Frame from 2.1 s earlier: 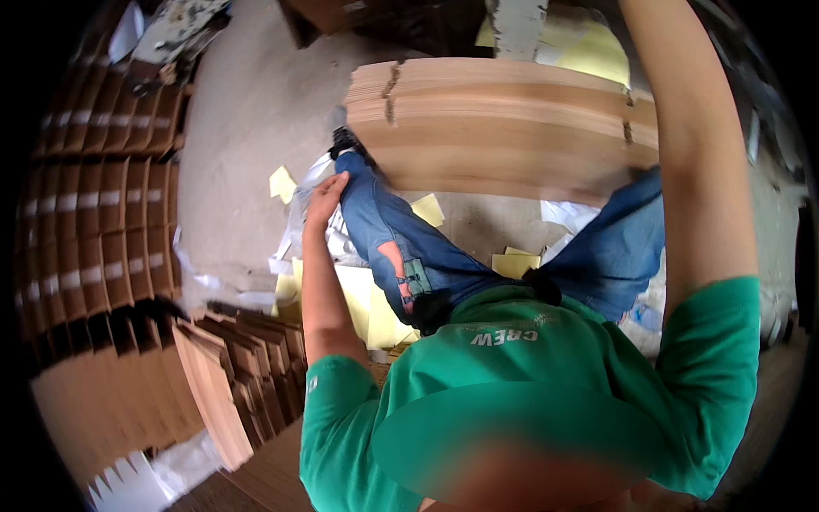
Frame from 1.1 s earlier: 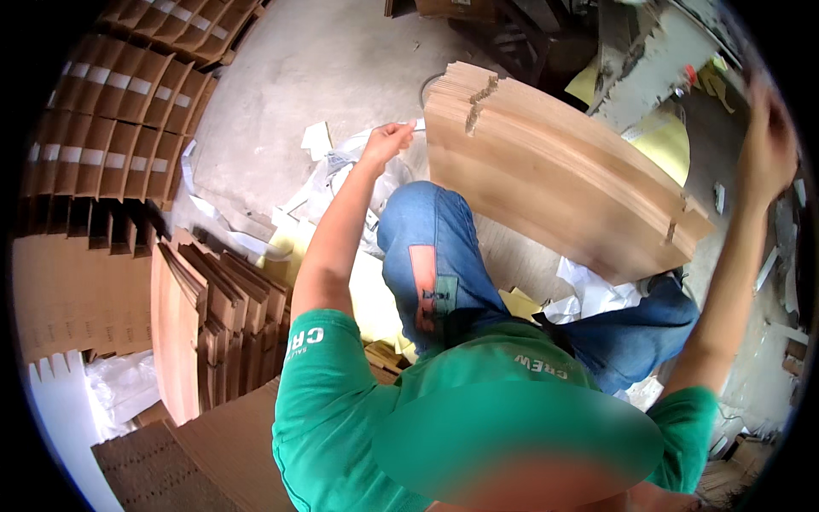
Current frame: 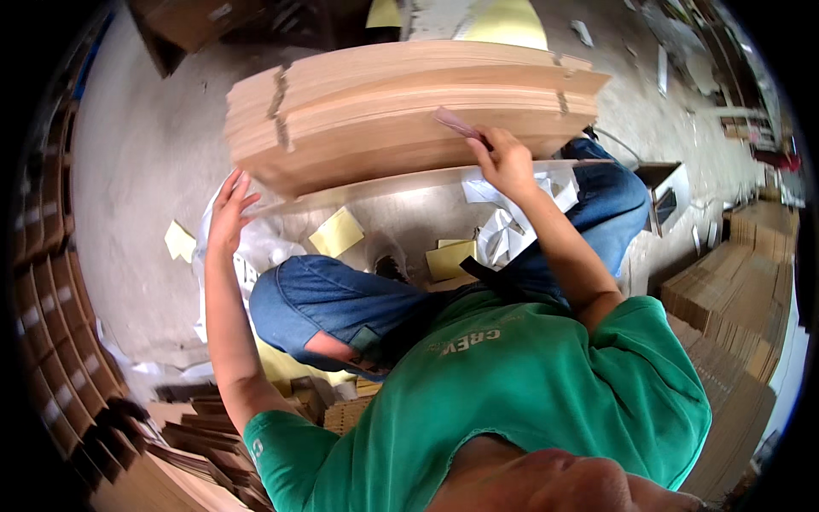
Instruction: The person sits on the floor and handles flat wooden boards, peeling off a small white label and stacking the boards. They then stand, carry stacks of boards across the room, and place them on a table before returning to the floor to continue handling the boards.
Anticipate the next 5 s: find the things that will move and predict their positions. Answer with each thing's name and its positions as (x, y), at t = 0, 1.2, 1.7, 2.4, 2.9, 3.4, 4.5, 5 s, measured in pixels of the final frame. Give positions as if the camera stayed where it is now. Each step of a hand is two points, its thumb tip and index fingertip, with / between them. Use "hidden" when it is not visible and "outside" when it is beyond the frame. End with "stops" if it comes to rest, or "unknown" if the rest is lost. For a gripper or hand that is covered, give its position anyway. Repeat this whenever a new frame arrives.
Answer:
small purplish-brown hand tool: (459, 125) (444, 165) (288, 152) (510, 112) (293, 159) hidden hidden (274, 144)
notched flat brown board: (412, 183) (389, 231) stops
notched flat brown board: hidden (399, 166) (401, 163) (395, 155) (393, 172) (402, 181) (371, 179) (393, 169)
left hand: (246, 174)/(244, 170) (241, 178)/(244, 176) (281, 178)/(266, 193) (243, 155)/(245, 161) (271, 175)/(256, 166) (279, 172)/(272, 168) (285, 170)/(275, 166) (288, 165)/(277, 158)
right hand: (477, 142)/(481, 131) (460, 181)/(457, 170) (301, 158)/(302, 136) (518, 127)/(514, 123) (305, 163)/(306, 153) (300, 226)/(299, 216) (283, 157)/(285, 146) (288, 140)/(292, 131)

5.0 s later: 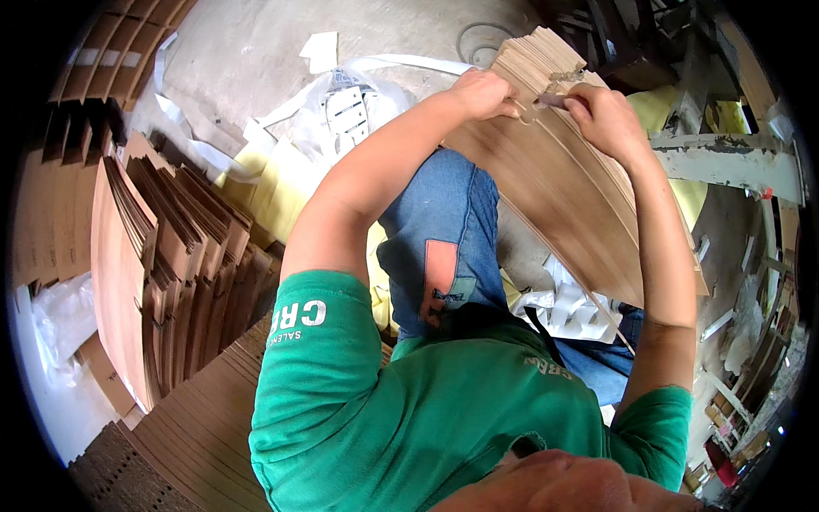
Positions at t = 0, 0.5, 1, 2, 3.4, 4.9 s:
small purplish-brown hand tool: (553, 100) (536, 108) (649, 275) hidden (660, 286) (513, 196)
notched flat brown board: (571, 202) (565, 190) (584, 243) (596, 241) hidden hidden
notched flat brown board: hidden hidden hidden hidden (561, 188) (570, 203)
left hand: (517, 114)/(509, 99) (511, 114)/(502, 101) (535, 156)/(526, 130) (615, 243)/(605, 225) (495, 61)/(469, 57) (522, 129)/(518, 117)
right hand: (568, 113)/(569, 110) (548, 107)/(550, 109) (645, 293)/(646, 286) (648, 323)/(650, 318) (660, 303)/(664, 294) (535, 197)/(530, 191)

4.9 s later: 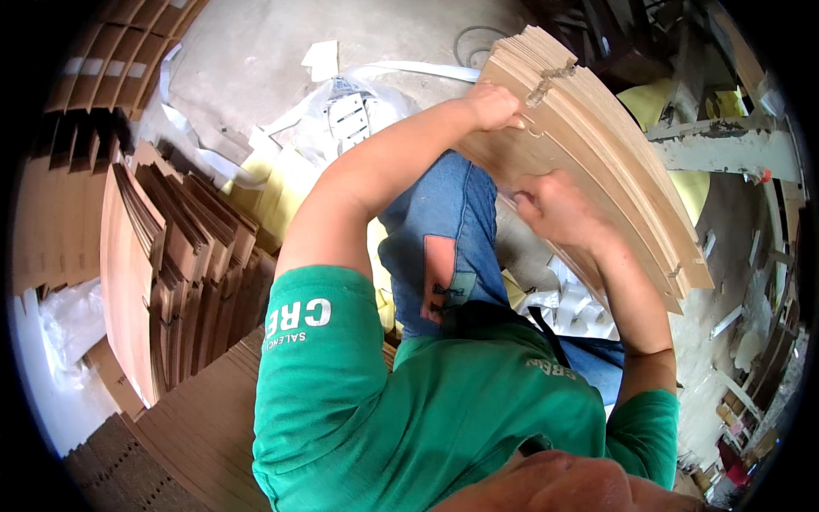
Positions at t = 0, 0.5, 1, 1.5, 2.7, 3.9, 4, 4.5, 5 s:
small purplish-brown hand tool: (509, 192) (559, 116) (545, 130) (529, 145) (596, 135) (657, 304) (690, 292) (654, 319) (667, 299)
notched flat brown board: (569, 198) (571, 198) (566, 194) (566, 199) (575, 232) (587, 241) (585, 239) (578, 232) (578, 234)
left hand: (518, 127)/(514, 116) (520, 129)/(517, 119) (517, 128)/(515, 118) (511, 131)/(508, 120) (493, 124)/(495, 118) (645, 289)/(640, 276) stops
right hand: (531, 192)/(526, 186) (569, 108)/(566, 103) (562, 116)/(558, 110) (538, 139)/(532, 129) (614, 139)/(609, 136) (670, 307)/(668, 305) (688, 302)/(685, 300) (658, 320)/(657, 322) (682, 297)/(683, 295)

